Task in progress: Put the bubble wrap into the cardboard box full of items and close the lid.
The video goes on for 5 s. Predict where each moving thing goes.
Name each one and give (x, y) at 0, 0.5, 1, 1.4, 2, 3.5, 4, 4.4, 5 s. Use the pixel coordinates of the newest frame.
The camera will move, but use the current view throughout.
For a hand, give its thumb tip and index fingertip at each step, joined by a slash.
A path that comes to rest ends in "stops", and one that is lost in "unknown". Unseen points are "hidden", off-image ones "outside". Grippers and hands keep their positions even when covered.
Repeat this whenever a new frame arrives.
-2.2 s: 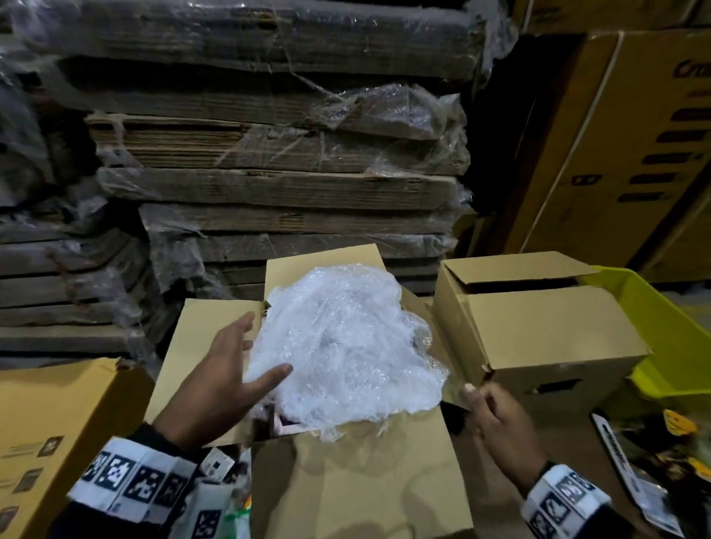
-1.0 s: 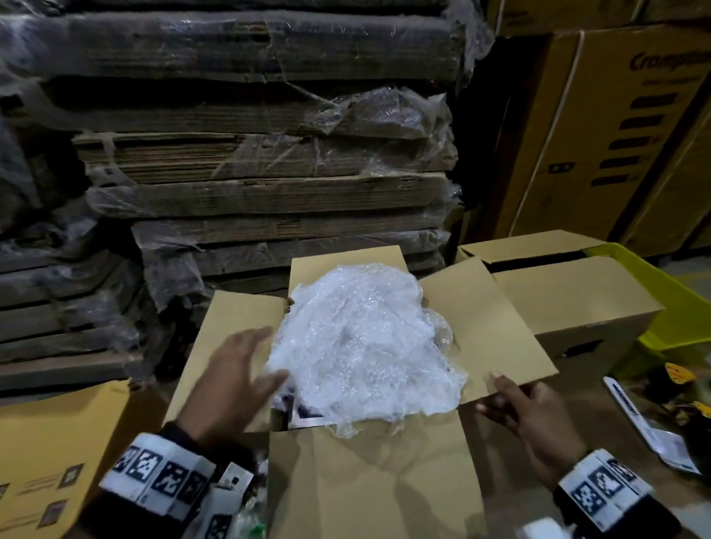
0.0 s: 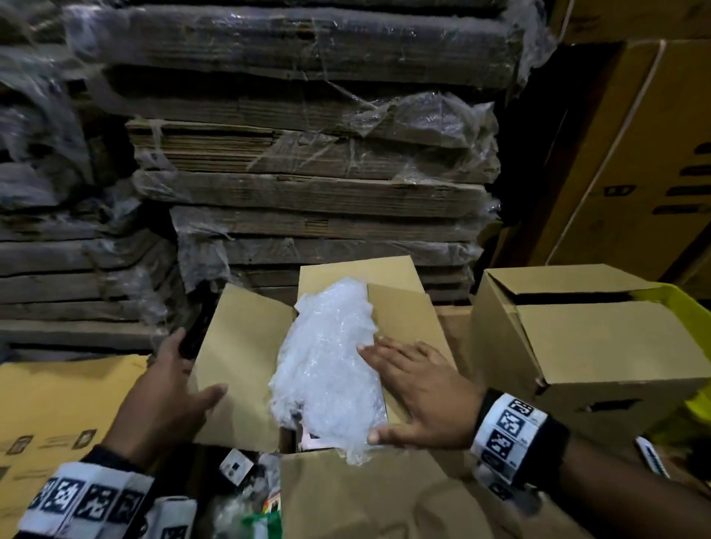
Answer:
plain brown cardboard box: (361, 417) (370, 402) (371, 392) (381, 397) (378, 393) (376, 381) (380, 385) stops
bubble wrap: (330, 365) (330, 365) (330, 365) (373, 386) (378, 367) stops
left hand: (225, 390)/(183, 334) (360, 364)/(342, 311) (365, 366)/(363, 336) (375, 380)/(369, 350) (387, 393)/(375, 342) (399, 394)/(329, 321) (401, 393)/(354, 335) (393, 389)/(358, 339) (391, 387)/(363, 343)
right hand: (370, 431)/(362, 342) (361, 390)/(371, 335) (356, 405)/(344, 376) (400, 469)/(386, 454) (382, 490)/(363, 435) (355, 300)/(348, 270) (360, 311)/(361, 292) (365, 283)/(367, 288) (411, 279)/(411, 271)

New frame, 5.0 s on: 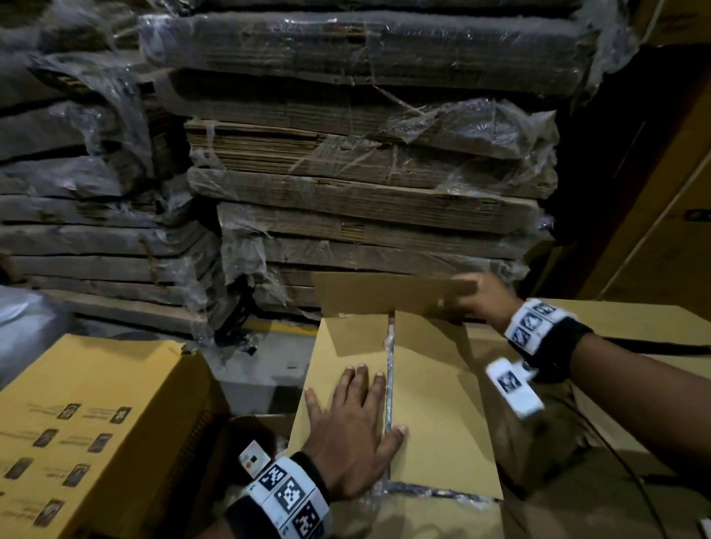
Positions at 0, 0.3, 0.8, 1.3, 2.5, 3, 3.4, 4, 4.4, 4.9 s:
plain brown cardboard box: (397, 417) (396, 424) (397, 433) (399, 437) (410, 436) (415, 445) (412, 442) (413, 414) (416, 408) (443, 451)
left hand: (404, 422)/(380, 367) (410, 432)/(379, 367) (414, 449)/(379, 372) (404, 447)/(367, 358) (425, 444)/(393, 358) (427, 445)/(394, 359) (398, 410)/(390, 365) (375, 392)/(371, 356) (368, 391)/(370, 360) (397, 424)/(392, 396)
right hand: (440, 303)/(440, 295) (431, 324)/(439, 319) (415, 355)/(388, 329) (401, 399)/(396, 344) (414, 443)/(412, 370) outside/(483, 495) (541, 522)/(500, 490) (490, 399)/(512, 378) (450, 386)/(443, 339) (486, 432)/(486, 381)

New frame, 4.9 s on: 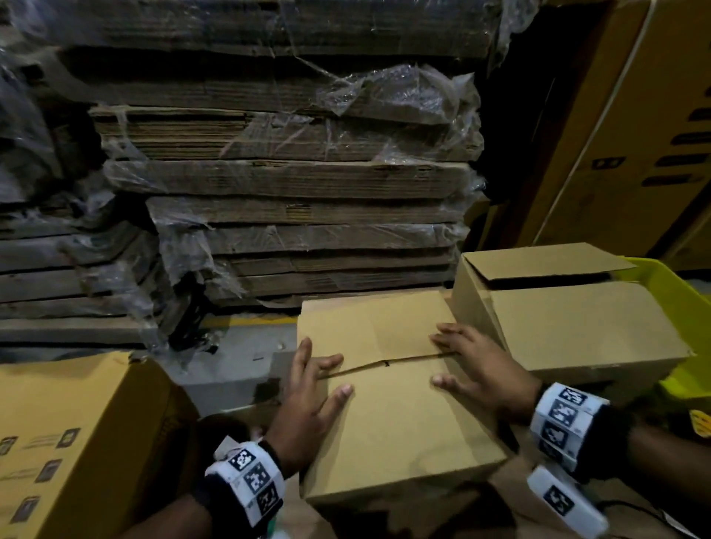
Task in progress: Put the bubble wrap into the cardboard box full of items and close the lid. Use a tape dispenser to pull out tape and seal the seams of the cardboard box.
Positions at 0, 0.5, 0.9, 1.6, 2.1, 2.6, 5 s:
plain brown cardboard box: (394, 400) (394, 396) (394, 394) (382, 393) (373, 392) (371, 409) (362, 425)
yellow and black tape dispenser: (700, 427) (700, 427) (700, 427) (700, 427) (700, 427) (700, 427) outside
left hand: (349, 384)/(343, 361) (397, 380)/(388, 331) (394, 374)/(387, 352) (397, 369)/(387, 354) (376, 336)/(330, 298) (354, 382)/(289, 356) (365, 452)/(369, 411)
right hand: (430, 377)/(428, 332) (410, 385)/(403, 332) (411, 371)/(401, 341) (445, 477)/(419, 364) (444, 469)/(416, 362) (467, 398)/(411, 349) (696, 516)/outside

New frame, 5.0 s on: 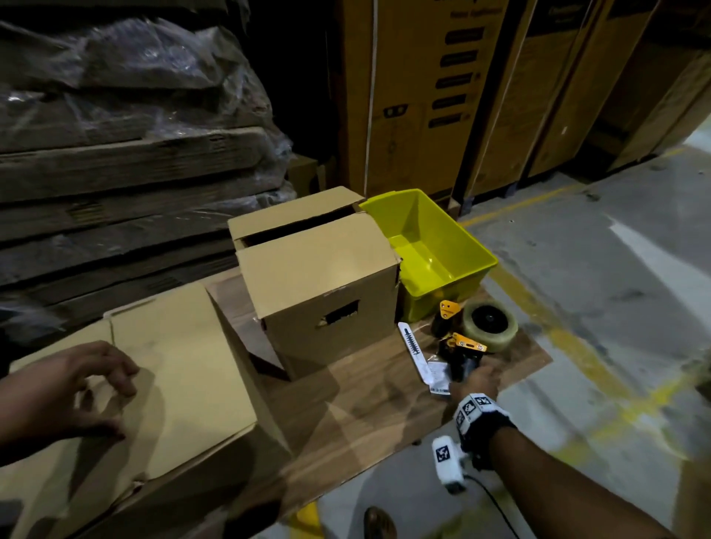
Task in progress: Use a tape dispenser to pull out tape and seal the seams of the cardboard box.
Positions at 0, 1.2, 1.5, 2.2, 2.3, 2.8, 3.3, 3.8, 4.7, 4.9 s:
plain brown cardboard box: (144, 422) (138, 434) (139, 440) (140, 441) (144, 438) (142, 416) stops
yellow and black tape dispenser: (471, 333) (370, 352) (273, 364) (33, 339) (33, 325) (25, 294) (40, 267) (63, 275) (45, 288) (41, 287)
left hand: (101, 454)/(114, 409) (119, 436)/(114, 410) (115, 435)/(120, 408) (102, 442)/(101, 418) (102, 419)/(110, 399) (86, 383)/(96, 359) (21, 341)/(53, 333) (42, 326)/(77, 327) (54, 315)/(81, 310) (44, 316)/(95, 308)
right hand: (446, 378)/(482, 373) (361, 436)/(379, 414) (273, 472)/(292, 439) (110, 449)/(140, 392) (100, 443)/(141, 377) (90, 382)/(144, 308) (84, 355)/(114, 304) (101, 358)/(111, 309) (89, 365)/(99, 309) (87, 364)/(93, 310)

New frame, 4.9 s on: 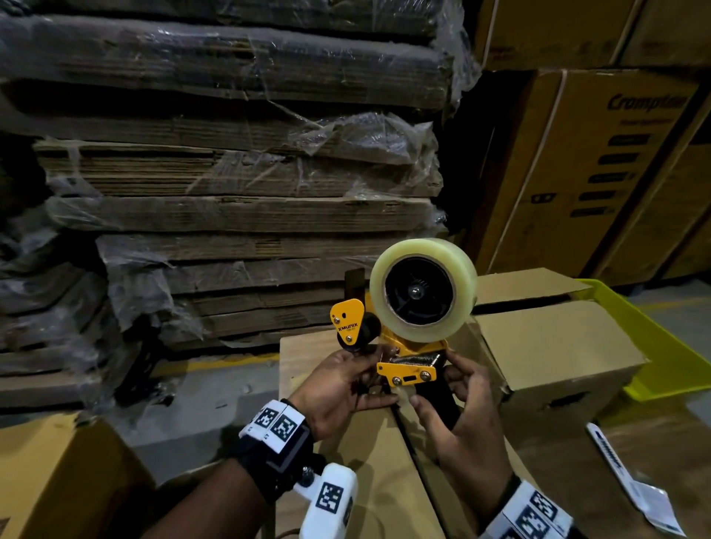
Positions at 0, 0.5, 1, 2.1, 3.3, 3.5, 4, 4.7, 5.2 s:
yellow and black tape dispenser: (407, 328) (420, 318) (406, 327) (416, 334) (448, 322) (474, 311) (475, 317) (451, 309) (456, 306)
left hand: (383, 351)/(396, 349) (384, 365)/(399, 358) (382, 367)/(390, 360) (368, 370)/(370, 350) (378, 366)/(373, 348) (385, 372)/(381, 354) (379, 367)/(376, 351) (372, 357)/(374, 344) (376, 362)/(378, 346)
right hand: (411, 404)/(446, 358) (421, 397)/(448, 353) (416, 406)/(441, 358) (422, 409)/(442, 379) (441, 389)/(442, 381) (452, 375)/(456, 370) (453, 382)/(454, 373) (437, 387)/(456, 357) (441, 381)/(469, 334)

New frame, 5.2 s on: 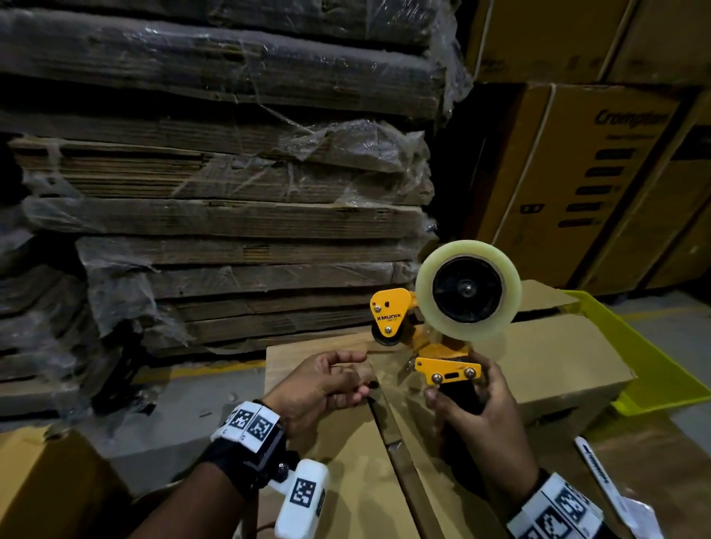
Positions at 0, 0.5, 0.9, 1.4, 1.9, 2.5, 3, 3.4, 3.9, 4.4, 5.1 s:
yellow and black tape dispenser: (447, 322) (439, 329) (435, 336) (433, 344) (435, 351) (450, 350) (428, 360) (416, 364) (407, 368) (412, 364) (403, 372)
left hand: (364, 378)/(366, 360) (341, 369)/(353, 347) (348, 402)/(355, 369) (357, 358)/(352, 356) (328, 340)/(326, 336) (347, 325)/(348, 320) (345, 325)/(355, 317) (357, 335)/(361, 324) (361, 337)/(359, 321) (364, 341)/(361, 326) (366, 350)/(358, 322)
right hand: (430, 401)/(459, 351) (436, 401)/(440, 376) (436, 399)/(439, 391) (440, 413)/(442, 398) (448, 423)/(446, 407) (440, 421)/(469, 374) (425, 437)/(466, 371) (425, 448)/(460, 378) (420, 457)/(431, 388) (432, 457)/(436, 388) (416, 492)/(425, 394)

